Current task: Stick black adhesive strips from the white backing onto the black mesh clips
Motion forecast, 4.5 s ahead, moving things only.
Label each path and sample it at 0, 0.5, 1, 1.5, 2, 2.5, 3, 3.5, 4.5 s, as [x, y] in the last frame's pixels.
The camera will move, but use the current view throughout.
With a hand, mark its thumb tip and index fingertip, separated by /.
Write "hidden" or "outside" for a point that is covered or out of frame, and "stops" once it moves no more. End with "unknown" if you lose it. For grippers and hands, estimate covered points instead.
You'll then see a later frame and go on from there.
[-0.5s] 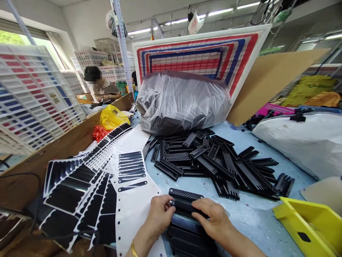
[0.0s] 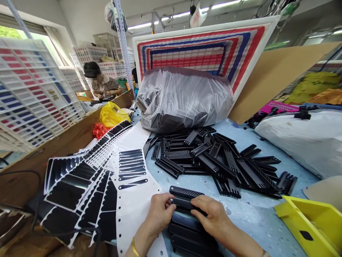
left hand: [173, 206]/[178, 200] [173, 206]/[178, 200] [171, 200]/[176, 199] [175, 197]/[175, 200] [176, 197]/[175, 202] [178, 198]/[177, 203] [177, 199]/[177, 203] [177, 200]/[176, 203] [181, 203]/[177, 205]
right hand: [194, 210]/[187, 206] [194, 209]/[188, 210] [194, 210]/[190, 212] [194, 210]/[189, 211] [193, 211]/[188, 211] [192, 211]/[188, 210] [194, 212]/[187, 207] [195, 210]/[187, 204] [199, 211]/[202, 210]

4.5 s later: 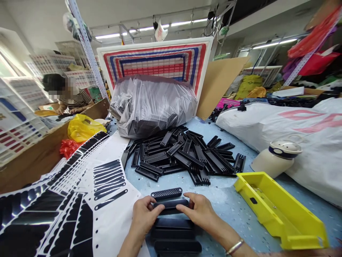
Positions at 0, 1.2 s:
right hand: [178, 206]/[181, 204] [183, 199]/[187, 208]

